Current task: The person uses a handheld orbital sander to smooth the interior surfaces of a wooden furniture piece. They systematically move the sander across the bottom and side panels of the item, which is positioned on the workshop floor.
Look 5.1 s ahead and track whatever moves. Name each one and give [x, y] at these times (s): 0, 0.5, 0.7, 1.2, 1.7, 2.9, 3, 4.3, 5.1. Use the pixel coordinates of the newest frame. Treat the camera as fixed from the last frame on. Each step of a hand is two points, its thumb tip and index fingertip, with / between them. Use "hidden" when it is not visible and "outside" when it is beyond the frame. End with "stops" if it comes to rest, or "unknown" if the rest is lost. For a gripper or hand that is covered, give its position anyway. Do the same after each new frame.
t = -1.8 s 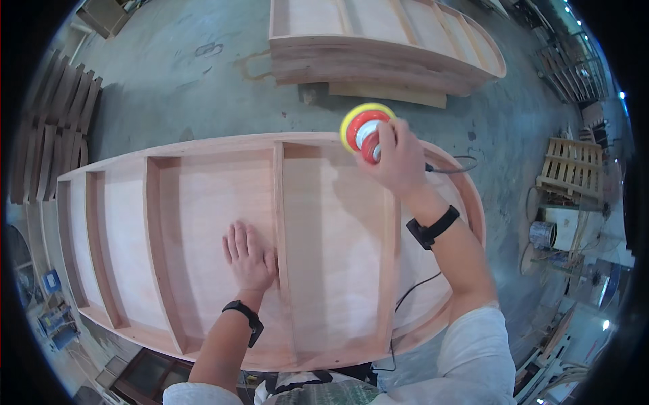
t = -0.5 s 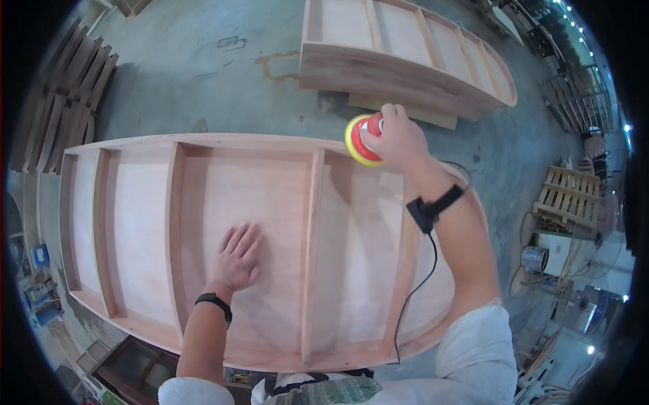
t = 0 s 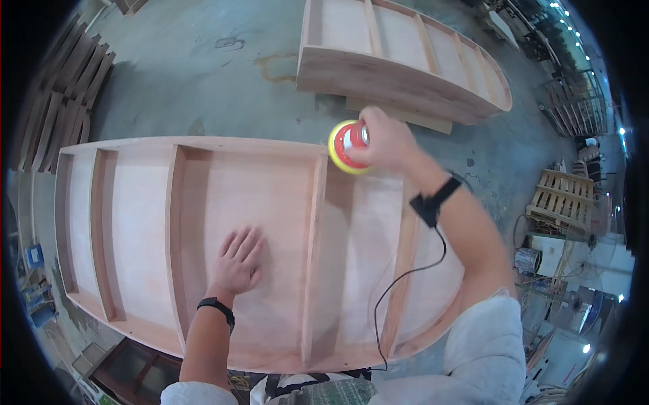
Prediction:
red and yellow orbital sander: [352, 145] [350, 150] [332, 137] [295, 137] [290, 135] [253, 141] [251, 131] [232, 122] [192, 139]
left hand: [257, 265]/[262, 238] [256, 265]/[260, 237] [258, 263]/[260, 237] [261, 262]/[261, 238] [259, 262]/[260, 238] [146, 228]/[133, 211] [147, 232]/[134, 214] stops
right hand: [351, 148]/[365, 125] [339, 165]/[362, 142] [319, 117]/[342, 114] [289, 152]/[308, 123] [283, 148]/[304, 123] [252, 157]/[257, 138] [247, 140]/[265, 120] [215, 111]/[240, 111] [189, 157]/[196, 131]

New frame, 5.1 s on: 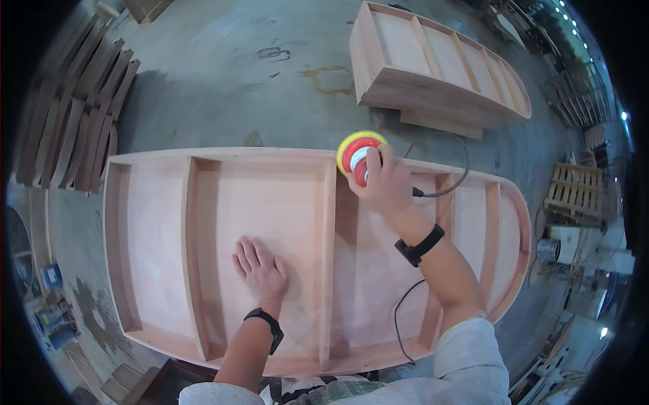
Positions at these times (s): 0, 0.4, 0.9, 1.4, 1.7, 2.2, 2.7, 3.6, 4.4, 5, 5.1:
red and yellow orbital sander: [361, 158] [324, 136] [299, 157] [293, 140] [305, 136] [283, 158] [261, 144] [226, 152] [205, 159] [193, 143] [195, 137]
left hand: [275, 258]/[252, 238] [277, 256]/[254, 239] [282, 258]/[256, 238] [283, 258]/[258, 238] [284, 259]/[258, 240] [180, 255]/[163, 235] [176, 266]/[163, 247] stops
right hand: [353, 176]/[369, 152] [305, 125]/[322, 124] [295, 174]/[302, 157] [288, 139]/[307, 121] [283, 127]/[300, 127] [282, 178]/[285, 156] [254, 134]/[277, 118] [225, 173]/[228, 148] [205, 182]/[203, 157] [176, 130]/[200, 121] [174, 126]/[200, 121]

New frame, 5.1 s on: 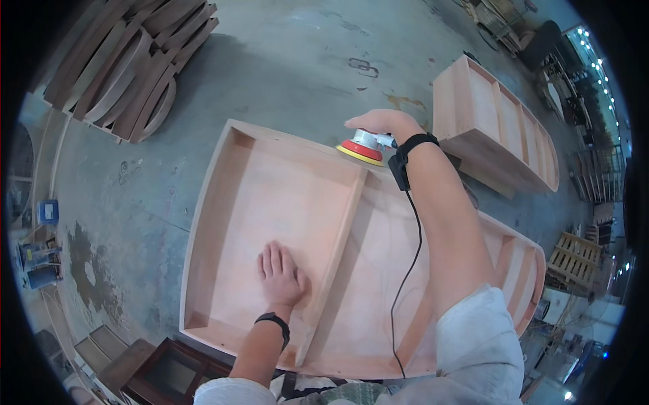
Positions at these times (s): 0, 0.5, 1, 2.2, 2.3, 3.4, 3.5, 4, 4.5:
red and yellow orbital sander: [363, 147] [328, 155] [348, 143] [308, 127] [306, 127] [253, 124] [249, 130] [256, 113] [234, 120]
left hand: [297, 269]/[283, 247] [293, 280]/[291, 254] [282, 280]/[286, 257] stops
right hand: [348, 127]/[366, 132] [324, 175]/[337, 154] [337, 128]/[358, 124] [292, 112]/[310, 119] [288, 114]/[307, 114] [251, 127]/[266, 104] [247, 149]/[251, 122] [245, 103]/[264, 99] [230, 112]/[245, 96]

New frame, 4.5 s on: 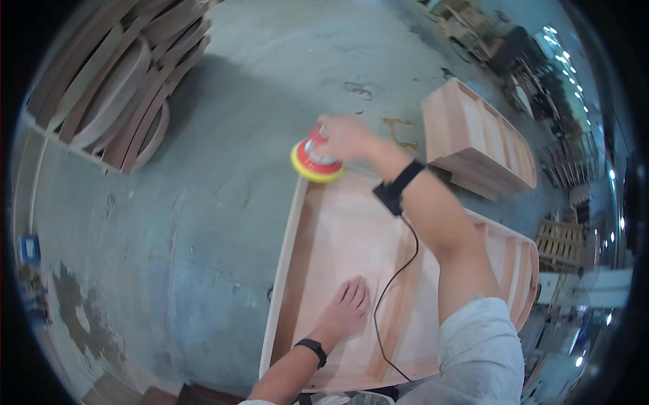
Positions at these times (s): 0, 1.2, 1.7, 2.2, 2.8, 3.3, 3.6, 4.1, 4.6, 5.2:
red and yellow orbital sander: [318, 155] [534, 316] [507, 348] [486, 372] outside [403, 397] outside [261, 369] [272, 347] [291, 286]
left hand: [365, 311]/[367, 288] [383, 311]/[370, 302] [391, 328]/[381, 326] [404, 390]/[400, 381] outside [403, 399]/[389, 402] outside [258, 370]/[241, 358] [267, 348]/[248, 334] [289, 281]/[265, 266]
right hand: [319, 147]/[328, 129] [531, 315]/[536, 309] [506, 354]/[512, 346] [485, 379]/[489, 365] outside/[404, 404] [417, 398]/[410, 389] [400, 303]/[406, 290] [404, 283]/[410, 283] [405, 287]/[411, 286] [403, 291]/[410, 290]

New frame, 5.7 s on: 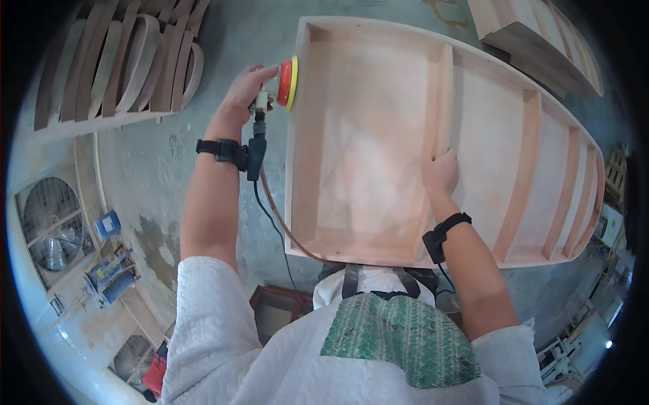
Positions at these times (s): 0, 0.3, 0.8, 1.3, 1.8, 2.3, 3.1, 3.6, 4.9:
red and yellow orbital sander: [280, 84] [287, 50] [276, 39] [313, 44] [304, 67] [307, 150] [284, 120] [307, 138] [281, 239]
left hand: [281, 67]/[272, 75] [282, 38]/[277, 46] [276, 23]/[277, 31] [318, 33]/[311, 21] [314, 59]/[312, 48] [311, 159]/[320, 136] [306, 140]/[306, 132] [303, 146]/[306, 130] [281, 242]/[261, 223]

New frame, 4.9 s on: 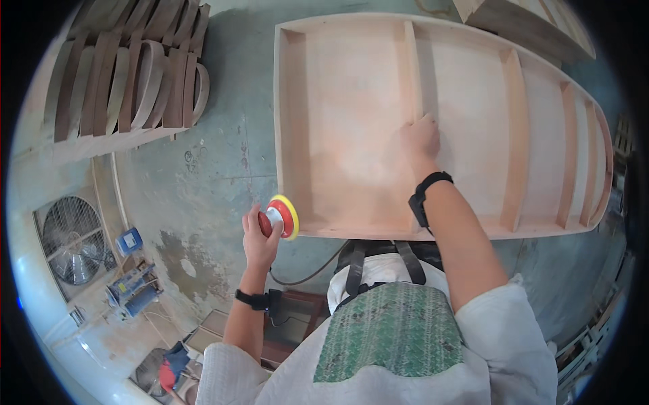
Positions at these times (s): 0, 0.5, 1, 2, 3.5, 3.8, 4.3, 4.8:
red and yellow orbital sander: [278, 218] [427, 206] [414, 208] [412, 112] [433, 38] [435, 51] [440, 140] [436, 197]
left hand: [279, 221]/[259, 204] [428, 221]/[425, 197] [413, 207]/[396, 195] [418, 103]/[400, 99] [435, 37]/[423, 21] [441, 46]/[433, 30] [441, 152]/[447, 130] [438, 218]/[449, 204]
right hand: [410, 122]/[424, 122] [491, 129]/[500, 116] [515, 130]/[520, 132] [518, 134]/[523, 138] stops

